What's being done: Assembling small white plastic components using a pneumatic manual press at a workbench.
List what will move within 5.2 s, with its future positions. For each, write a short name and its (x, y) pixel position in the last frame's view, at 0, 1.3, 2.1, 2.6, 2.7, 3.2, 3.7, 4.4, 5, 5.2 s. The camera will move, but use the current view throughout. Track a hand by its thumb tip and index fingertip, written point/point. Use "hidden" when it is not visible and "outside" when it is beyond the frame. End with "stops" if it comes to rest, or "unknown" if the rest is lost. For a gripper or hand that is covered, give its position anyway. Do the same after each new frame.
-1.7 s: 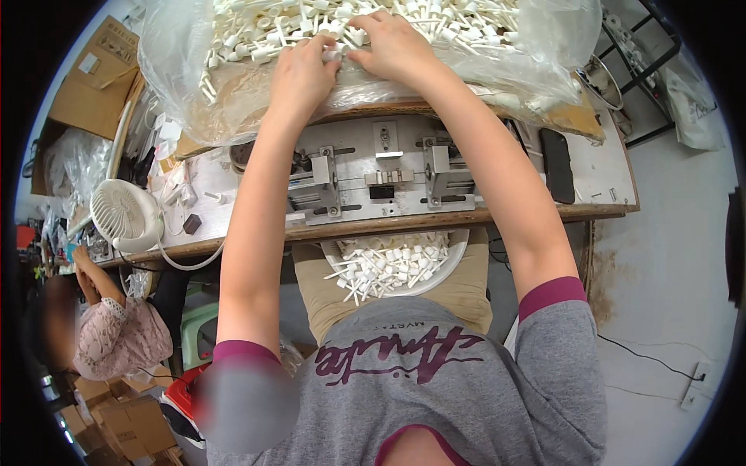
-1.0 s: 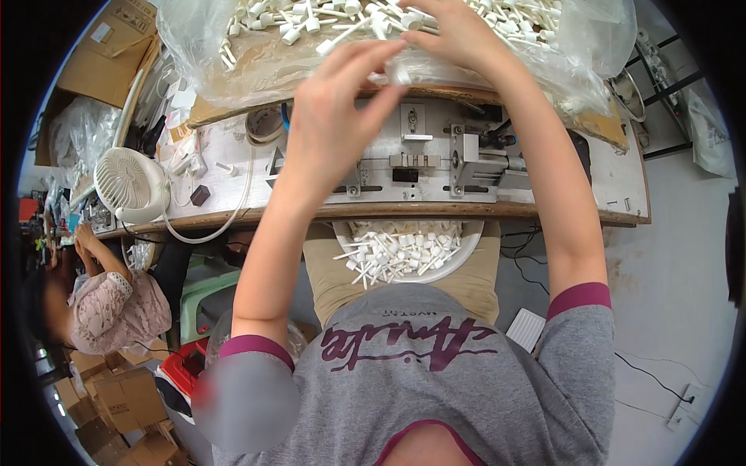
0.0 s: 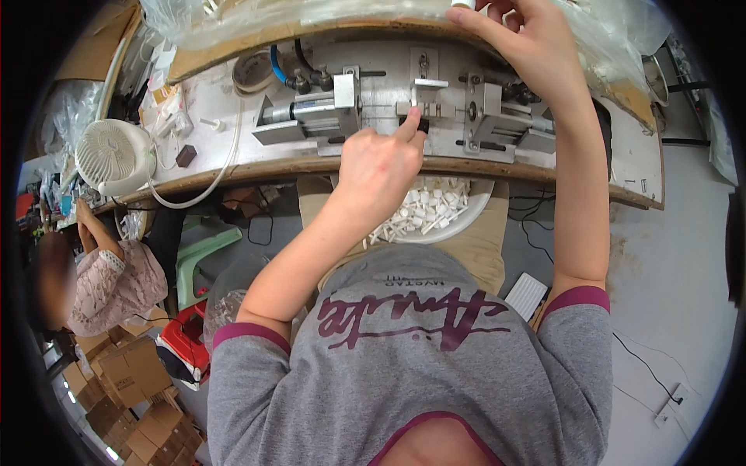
white plastic stem with cap: (463, 3) (412, 129) hidden hidden hidden hidden hidden hidden hidden hidden
white plastic stem with cap: hidden outside (415, 114) (413, 122) hidden hidden hidden hidden hidden hidden
white plastic stem with cap: hidden hidden hidden (445, 74) (431, 105) (414, 120) (414, 114) hidden hidden hidden
white plastic stem with cap: hidden hidden hidden (474, 126) (466, 163) (490, 114) (462, 121) (415, 113) (413, 154) (410, 179)
left hand: (409, 156)/(415, 139) outside (413, 159)/(418, 140) (431, 147)/(429, 105) (442, 158)/(445, 121) (413, 165)/(418, 143) (412, 158)/(418, 139) (332, 15)/outside outside outside
right hand: (462, 16)/(471, 8) (418, 120)/(429, 97) outside (465, 97)/(462, 98) (445, 137)/(449, 138) (514, 111)/(493, 95) (463, 158)/(468, 134) (426, 158)/(424, 149) (418, 190)/(422, 173) (414, 214)/(420, 192)

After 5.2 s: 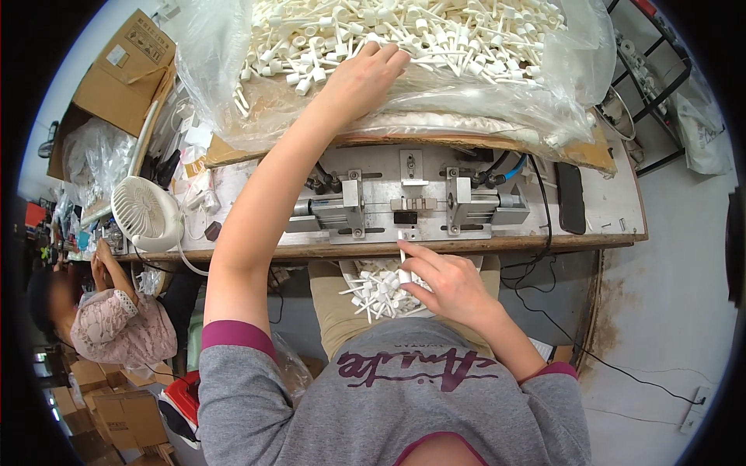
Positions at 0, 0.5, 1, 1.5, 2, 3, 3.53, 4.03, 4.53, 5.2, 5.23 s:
white plastic stem with cap: hidden (420, 77) (420, 226) (408, 210) (404, 211) hidden hidden hidden hidden hidden hidden
white plastic stem with cap: hidden (425, 18) (370, 177) (348, 192) (367, 206) (405, 218) (402, 210) hidden hidden hidden hidden
white plastic stem with cap: hidden hidden hidden hidden (341, 252) (348, 245) (347, 214) (402, 220) (405, 209) hidden hidden
white plastic stem with cap: hidden hidden (451, 96) (451, 96) (451, 96) (451, 96) (451, 96) (451, 92) (438, 153) (403, 209) (404, 209)
left hand: (398, 70)/(399, 61) (415, 32)/(420, 66) (369, 190)/(388, 206) (361, 214)/(378, 204) (376, 234)/(375, 213) (365, 250)/(364, 217) (330, 233)/(334, 206) (400, 251)/(403, 231) (405, 244)/(409, 227) (399, 297)/(393, 286) (393, 293)/(386, 285)
right hand: (408, 288)/(412, 269) (419, 238)/(438, 194) (420, 258)/(425, 237) (413, 247)/(408, 232) (410, 244)/(407, 228) (412, 245)/(414, 234) (405, 233)/(408, 220) (466, 100)/(465, 85) (438, 189)/(440, 163) (408, 239)/(409, 231) (408, 238)/(410, 231)

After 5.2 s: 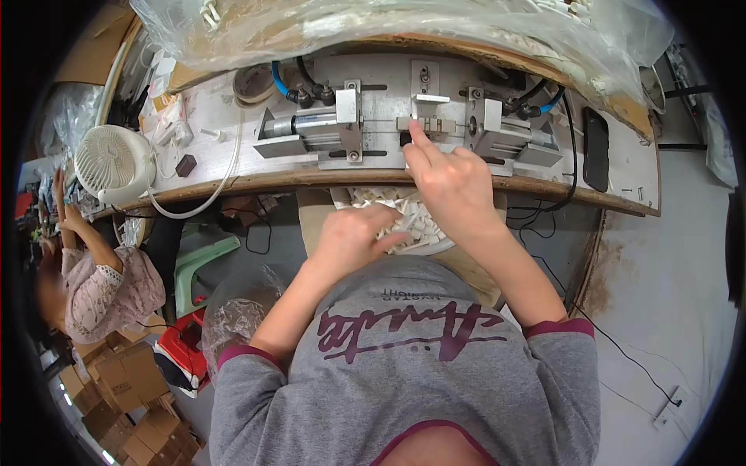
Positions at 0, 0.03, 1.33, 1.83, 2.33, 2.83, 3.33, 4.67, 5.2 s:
left hand: (402, 233)/(395, 220) (394, 229)/(386, 219) (393, 238)/(397, 194) (375, 230)/(377, 208) (365, 239)/(367, 225) (362, 246)/(365, 235) (366, 246)/(367, 235) (391, 226)/(396, 217) (431, 193)/(450, 150)
right hand: (417, 166)/(419, 157) (417, 166)/(420, 158) (432, 239)/(426, 220) (355, 319)/(361, 317) (360, 320)/(368, 311) (364, 322)/(376, 313) (373, 308)/(394, 302) outside outside

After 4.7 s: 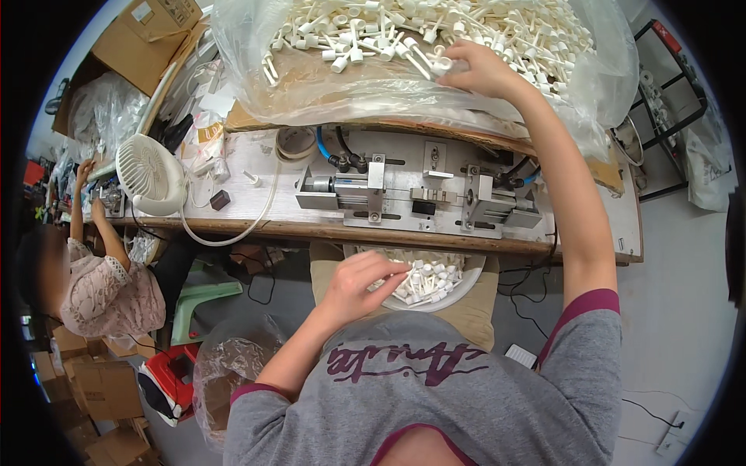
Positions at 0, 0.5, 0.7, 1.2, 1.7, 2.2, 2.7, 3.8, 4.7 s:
white plastic stem with cap: (441, 66) (454, 73) (491, 71) (462, 168) (424, 199) (425, 199) hidden hidden hidden
white plastic stem with cap: hidden (471, 81) (513, 70) (494, 163) (515, 190) (474, 201) (418, 207) hidden hidden
left hand: (400, 277)/(405, 269) (438, 243)/(452, 212) (444, 194)/(455, 160) (462, 208)/(465, 177) (417, 233)/(424, 215) (422, 234)/(426, 217) (452, 32)/(456, 21) (429, 222)/(443, 194) (430, 233)/(436, 203)
right hand: (439, 77)/(440, 61) (467, 85)/(464, 71) (490, 69)/(487, 58) (490, 164)/(476, 149) (499, 208)/(505, 175) (462, 234)/(470, 215) (423, 234)/(423, 221) (485, 77)/(487, 65) (505, 160)/(496, 153)

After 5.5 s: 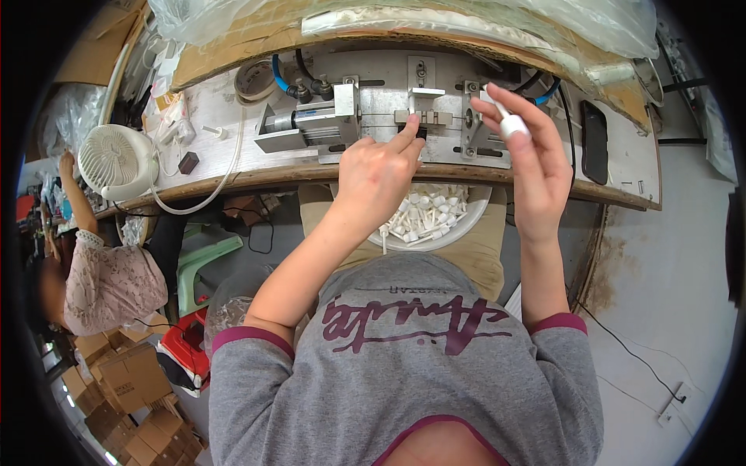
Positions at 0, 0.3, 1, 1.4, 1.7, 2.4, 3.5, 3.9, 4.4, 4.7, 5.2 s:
round white basket of plastic parts: (422, 210) (422, 210) (422, 210) (422, 210) (422, 210) (422, 210) (415, 199) (414, 197) (364, 174) (312, 176) (290, 192)
white plastic stem with cap: (505, 115) (457, 125) (411, 127) (412, 126) hidden hidden hidden hidden hidden hidden hidden
left hand: (412, 164)/(419, 144) (410, 164)/(418, 144) (412, 242)/(412, 215) (304, 261)/(307, 199) (133, 444)/(82, 406) (167, 276)/(168, 204) (353, 191)/(342, 189) (354, 199)/(355, 197) (328, 196)/(328, 192) (297, 198)/(298, 194) (288, 228)/(289, 220)
right hand: (496, 137)/(503, 97) (452, 158)/(460, 136) (412, 164)/(415, 149) (416, 165)/(418, 150) (444, 239)/(459, 199) outside/(630, 460) (460, 234)/(463, 229) (456, 254)/(458, 243) (461, 264)/(463, 253) (463, 264)/(464, 254) (455, 261)/(453, 251)

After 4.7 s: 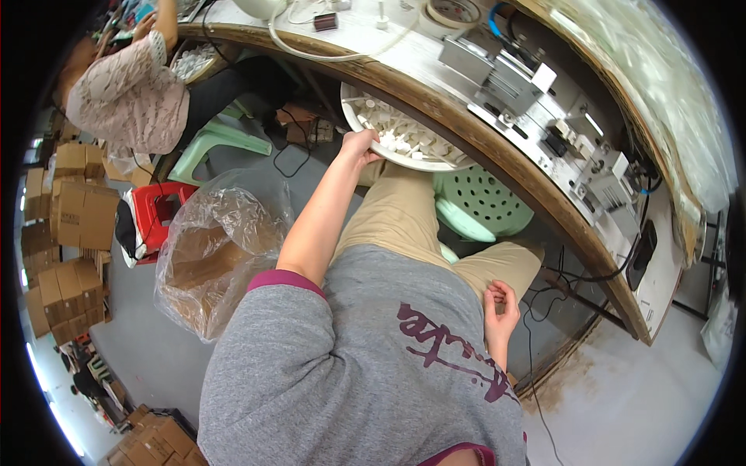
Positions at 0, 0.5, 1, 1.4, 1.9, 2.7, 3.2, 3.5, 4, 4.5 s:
round white basket of plastic parts: (410, 126) (385, 125) (372, 133) (375, 138) (367, 140) (327, 166) (302, 174) (296, 182) (226, 245) (197, 302)
left hand: (376, 137)/(377, 135) (351, 155)/(353, 150) (325, 167)/(330, 165) (321, 160)/(327, 163) (308, 166)/(313, 163) (258, 204)/(265, 199) (247, 222)/(252, 214) (251, 235)/(254, 229) (214, 320)/(212, 308) (209, 365)/(207, 360)
right hand: (489, 292)/(495, 283) (486, 284)/(490, 274) (484, 263)/(486, 254) (456, 160)/(448, 173) (442, 170)/(434, 178) (391, 199)/(391, 196) (353, 216)/(358, 210) (345, 216)/(352, 210) (278, 256)/(281, 243) (311, 230)/(306, 222)

